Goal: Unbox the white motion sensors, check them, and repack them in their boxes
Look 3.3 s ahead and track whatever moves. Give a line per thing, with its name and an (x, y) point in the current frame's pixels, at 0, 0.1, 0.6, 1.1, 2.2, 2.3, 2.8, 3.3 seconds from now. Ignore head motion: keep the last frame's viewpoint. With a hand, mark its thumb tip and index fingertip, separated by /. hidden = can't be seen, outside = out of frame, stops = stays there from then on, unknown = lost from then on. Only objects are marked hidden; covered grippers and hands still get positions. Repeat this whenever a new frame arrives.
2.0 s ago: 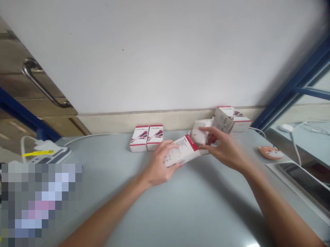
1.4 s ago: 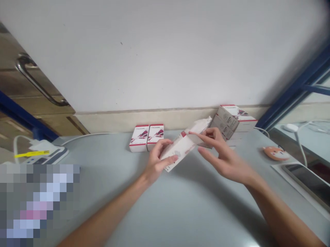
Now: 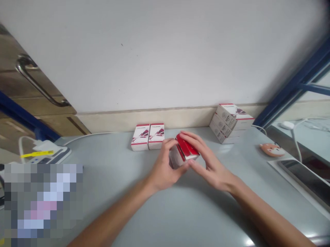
white and red carton: (183, 151) (183, 154) (186, 156) (187, 154) (146, 134) (138, 130) stops
left hand: (189, 165)/(180, 143) (191, 168)/(182, 144) (193, 169)/(187, 150) (193, 169)/(192, 149) (135, 128)/(130, 122) (125, 128)/(128, 127) (131, 130)/(138, 128) unknown
right hand: (190, 160)/(182, 138) (191, 160)/(183, 141) (193, 157)/(183, 148) (195, 154)/(186, 145) (142, 153)/(147, 134) (130, 142)/(137, 131) (133, 141)/(137, 129) (139, 143)/(149, 128)

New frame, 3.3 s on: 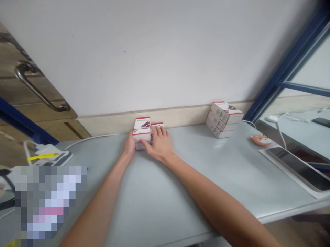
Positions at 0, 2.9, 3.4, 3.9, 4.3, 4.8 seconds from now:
white and red carton: (220, 110) (177, 150) (181, 148) (190, 145) (184, 141) hidden
white motion sensor: hidden (181, 143) (199, 132) (215, 122) (207, 131) (185, 138)
clear plastic bag: hidden hidden hidden (217, 121) (207, 132) (187, 138)
right hand: (142, 140)/(150, 126) (190, 142)/(188, 143) (187, 140)/(186, 143) (230, 108)/(231, 115) (215, 119)/(219, 124) (200, 125)/(195, 129)

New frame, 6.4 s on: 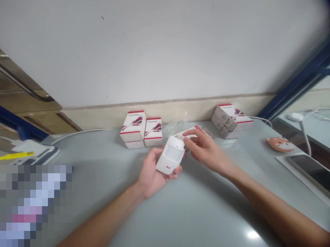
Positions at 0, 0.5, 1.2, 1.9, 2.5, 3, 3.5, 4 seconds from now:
white motion sensor: (171, 155) (174, 160) (176, 163) (174, 166) (173, 168) (174, 173) (178, 175) (177, 176)
left hand: (166, 149)/(179, 149) (167, 155)/(182, 152) (169, 158)/(184, 160) (168, 160)/(182, 159) (166, 161)/(180, 168) (167, 163)/(182, 171) (170, 165)/(184, 170) (169, 169)/(180, 168)
right hand: (183, 138)/(183, 142) (195, 125)/(197, 136) (238, 104)/(229, 109) (217, 117)/(220, 111) (232, 114)/(241, 106) (253, 112)/(267, 103) (250, 111)/(260, 103) (251, 103)/(255, 101)

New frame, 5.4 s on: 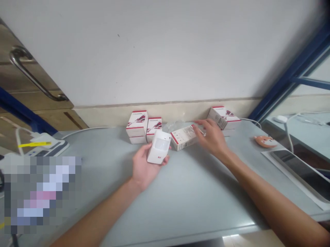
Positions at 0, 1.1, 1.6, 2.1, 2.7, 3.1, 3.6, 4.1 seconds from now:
white motion sensor: (159, 147) (161, 150) (170, 156) (158, 149) (169, 157) (167, 154) (163, 151) (165, 152)
clear plastic bag: (175, 126) (175, 126) (175, 126) (175, 126) (175, 131) (177, 127) (177, 126) (168, 123)
left hand: (154, 144)/(163, 141) (157, 149)/(159, 145) (166, 153)/(168, 154) (155, 148)/(156, 146) (167, 157)/(167, 153) (164, 153)/(165, 152) (158, 149)/(161, 148) (162, 150)/(163, 150)
right hand: (194, 128)/(193, 123) (179, 136)/(181, 138) (181, 136)/(183, 137) (182, 138)/(179, 133) (179, 136)/(181, 139) (178, 136)/(178, 139) (175, 141)/(174, 138) (176, 140)/(175, 140)

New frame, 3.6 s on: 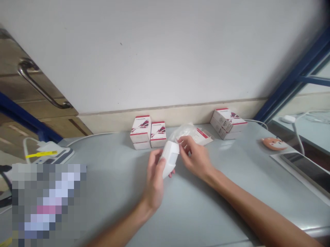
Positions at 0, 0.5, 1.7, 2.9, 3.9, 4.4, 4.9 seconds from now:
white motion sensor: (169, 158) (171, 158) (163, 154) (168, 155) (168, 145) (168, 148) (170, 150)
clear plastic bag: (183, 132) (174, 130) (176, 134) (172, 128) (170, 127) (167, 137) (170, 145)
left hand: (164, 156)/(167, 154) (168, 157)/(169, 156) (157, 151)/(162, 150) (166, 156)/(165, 144) (162, 146)/(165, 141) (166, 154)/(162, 137) (172, 162)/(170, 150)
right hand: (180, 146)/(179, 143) (182, 145)/(181, 146) (180, 149)/(179, 149) (181, 151)/(179, 146) (175, 149)/(171, 147) (179, 156)/(178, 151) (176, 158)/(176, 151)

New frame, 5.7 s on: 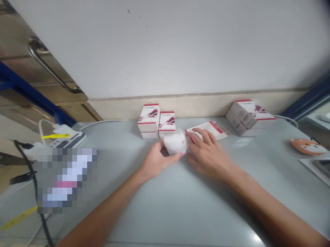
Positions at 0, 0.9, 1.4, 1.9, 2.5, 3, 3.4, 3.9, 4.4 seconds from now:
white motion sensor: (174, 143) (166, 136) (168, 136) (173, 134) (173, 136) (180, 138) (177, 142) (176, 135) (169, 142)
clear plastic bag: (174, 141) (171, 137) (171, 136) (174, 134) (174, 136) (180, 138) (177, 142) (176, 135) (171, 144)
left hand: (181, 151)/(177, 141) (165, 134)/(164, 122) (167, 135)/(167, 123) (175, 145)/(164, 119) (173, 142)/(164, 127) (175, 146)/(166, 131) (172, 136)/(171, 137) (158, 137)/(173, 141) (162, 129)/(171, 134)
right hand: (191, 151)/(186, 147) (190, 137)/(190, 141) (188, 139)/(191, 140) (191, 138)/(191, 138) (195, 138)/(195, 139) (195, 136)/(196, 136) (195, 138)/(195, 141) (199, 131)/(199, 138) (187, 151)/(185, 154)

